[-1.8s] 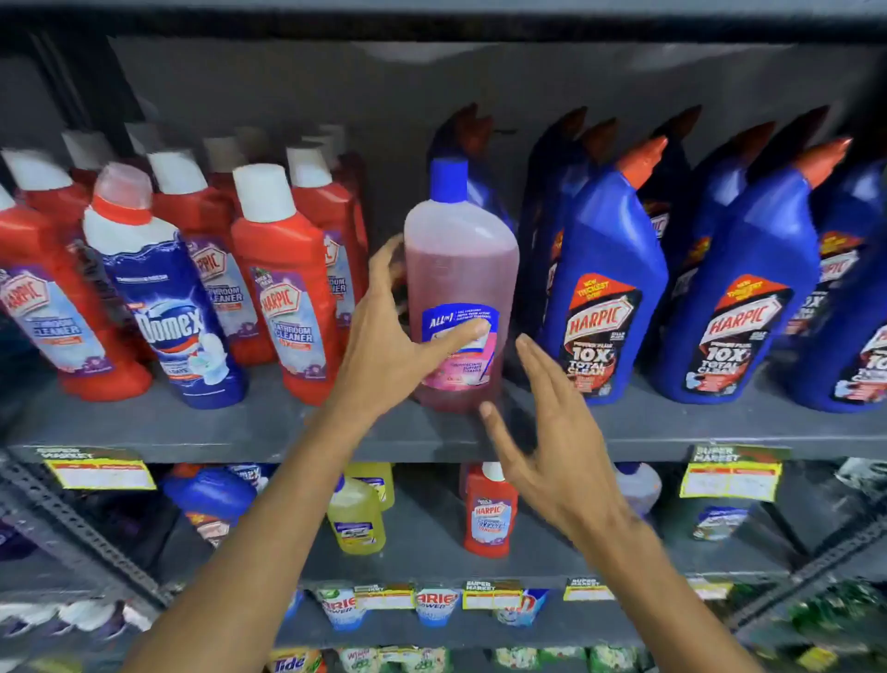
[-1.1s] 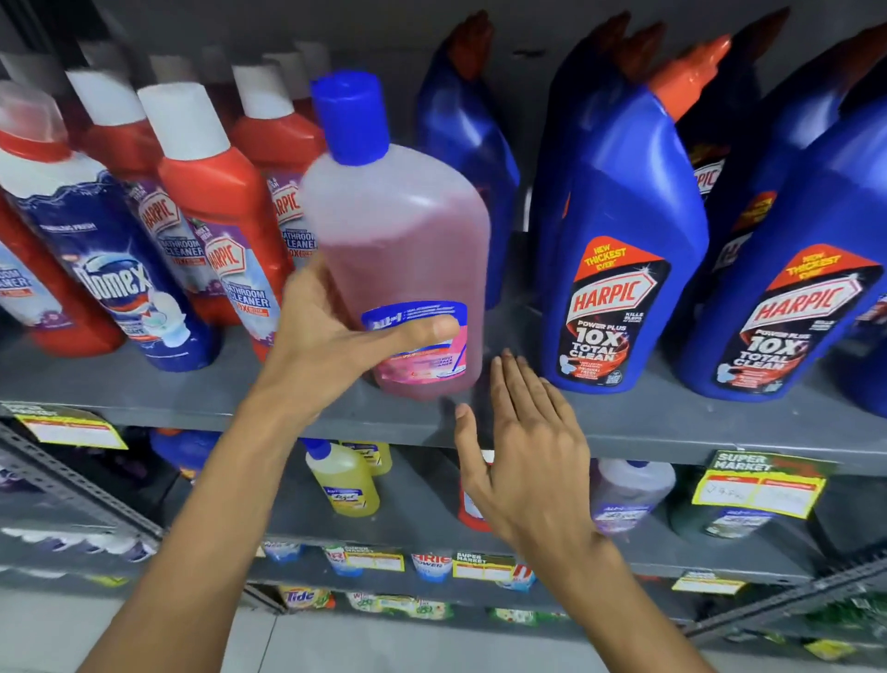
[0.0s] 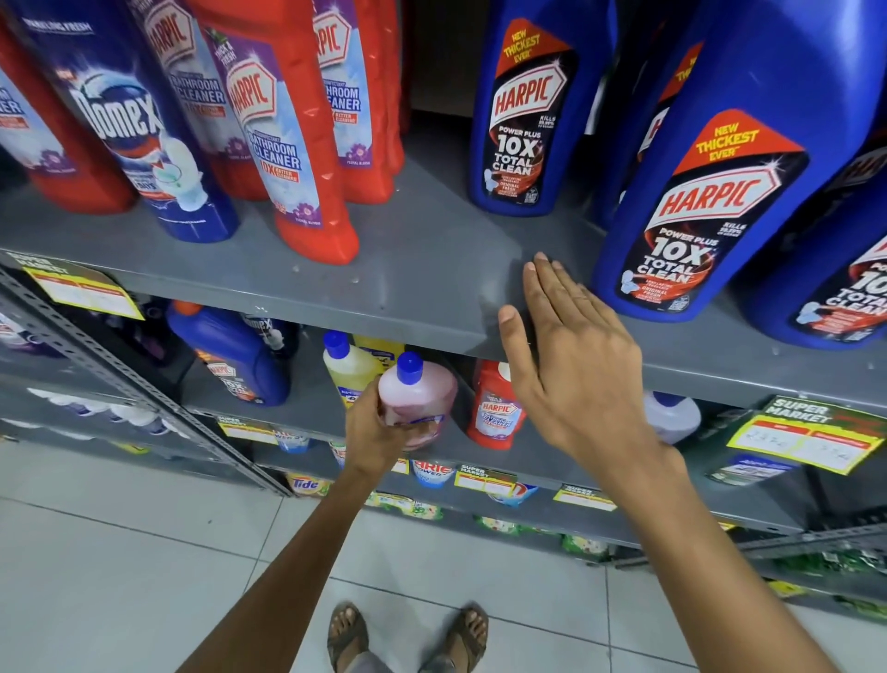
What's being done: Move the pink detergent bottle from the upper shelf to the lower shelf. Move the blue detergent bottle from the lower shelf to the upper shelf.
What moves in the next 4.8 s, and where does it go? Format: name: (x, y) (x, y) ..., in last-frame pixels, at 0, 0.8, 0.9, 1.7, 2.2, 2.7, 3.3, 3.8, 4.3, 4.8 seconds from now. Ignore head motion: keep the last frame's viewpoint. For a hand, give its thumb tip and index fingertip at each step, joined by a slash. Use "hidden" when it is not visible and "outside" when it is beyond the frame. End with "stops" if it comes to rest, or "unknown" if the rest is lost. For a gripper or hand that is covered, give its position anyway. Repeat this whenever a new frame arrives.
blue Harpic bottle with orange cap: (229, 354) (229, 354) (229, 354) (229, 354) (229, 354) (229, 354) (227, 353) (207, 358) (198, 414) (471, 111)
left hand: (440, 427)/(401, 381) (446, 413)/(406, 369) (446, 413)/(404, 369) (444, 416)/(403, 372) (412, 452)/(383, 428) (247, 456)/(234, 448) (241, 395)/(229, 358) (237, 403)/(224, 381) (225, 500)/(239, 425) (472, 265)/(445, 171)
right hand: (518, 308)/(544, 265) (516, 310)/(546, 266) (517, 310)/(547, 266) (515, 309)/(547, 265) (516, 312)/(538, 272) (319, 375)/(317, 340) (291, 413)/(319, 385) (284, 411)/(311, 387) (419, 386)/(417, 347) (520, 329)/(553, 295)

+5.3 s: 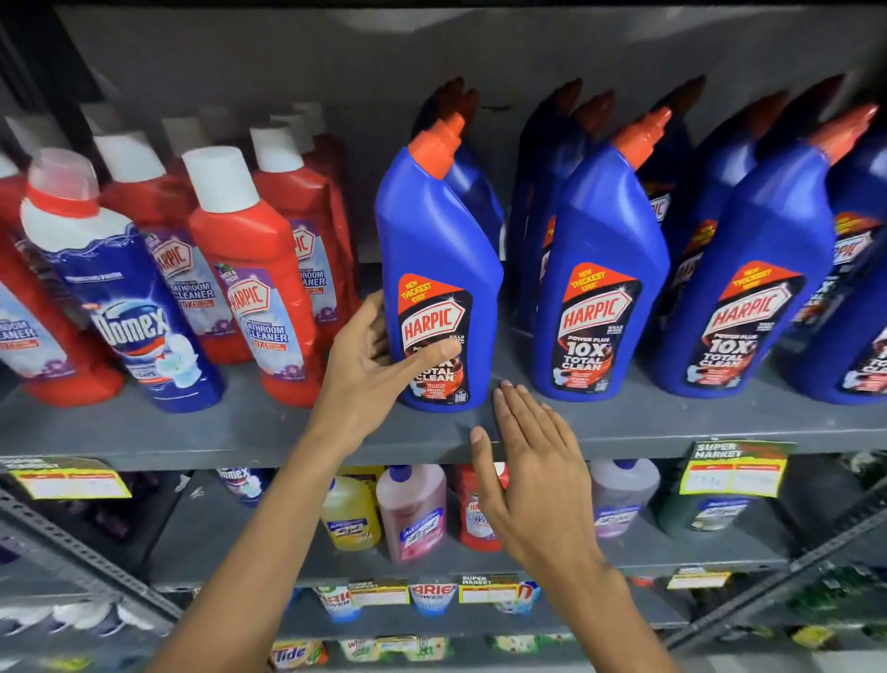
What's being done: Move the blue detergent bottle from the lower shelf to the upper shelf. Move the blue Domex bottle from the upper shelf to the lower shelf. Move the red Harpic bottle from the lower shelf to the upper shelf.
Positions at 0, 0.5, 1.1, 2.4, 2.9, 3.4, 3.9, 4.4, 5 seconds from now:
blue Harpic bottle with orange cap: (439, 275) (439, 273) (436, 295) stops
blue and white Domex bottle: (122, 294) (122, 294) (122, 294) outside (177, 529) (207, 516) stops
left hand: (448, 354)/(417, 303) (449, 352)/(416, 308) (170, 392)/(148, 402) (47, 595)/(16, 584) (196, 565)/(187, 524) (217, 554)/(213, 518) (219, 554)/(217, 509) (277, 655)/(245, 657) (500, 538)/(467, 489)
right hand: (485, 432)/(506, 392) (485, 432)/(506, 392) (307, 484)/(312, 422) (208, 434)/(233, 394) (211, 434)/(237, 396) (205, 431)/(232, 393) (203, 433)/(229, 397) (390, 572)/(372, 544) (528, 564)/(545, 525)

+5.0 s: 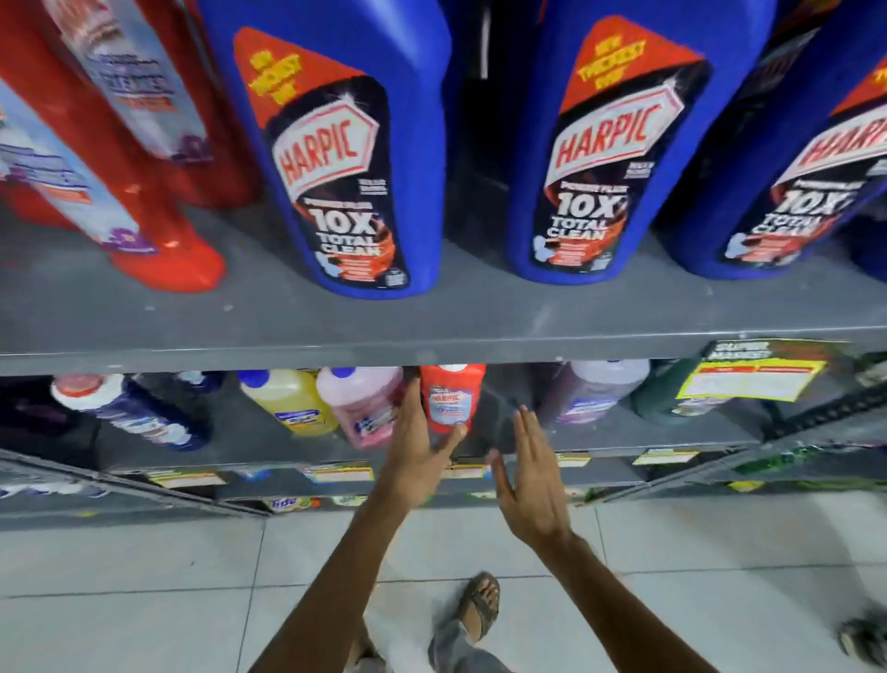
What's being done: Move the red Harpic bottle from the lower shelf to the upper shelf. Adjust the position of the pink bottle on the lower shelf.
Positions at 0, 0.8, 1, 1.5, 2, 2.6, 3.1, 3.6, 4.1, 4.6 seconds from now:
pink detergent bottle with blue cap: (360, 404) (360, 404) (360, 404) (360, 404) (360, 404) (360, 404) (360, 404) (360, 404) (360, 404) (402, 410)
red Harpic bottle with white cap: (450, 397) (447, 413) (409, 437) outside outside outside outside outside stops
left hand: (462, 431)/(429, 379) (449, 443)/(430, 408) (411, 475)/(395, 439) (14, 515)/outside outside outside outside (30, 458)/outside (382, 439)/(347, 412) (397, 439)/(382, 403)
right hand: (492, 452)/(514, 413) (491, 443)/(499, 410) (472, 451)/(474, 413) (202, 439)/(168, 396) (47, 346)/(82, 294) (63, 338)/(91, 297) (61, 340)/(87, 298) (222, 444)/(196, 409) (465, 446)/(492, 409) (484, 441)/(502, 407)

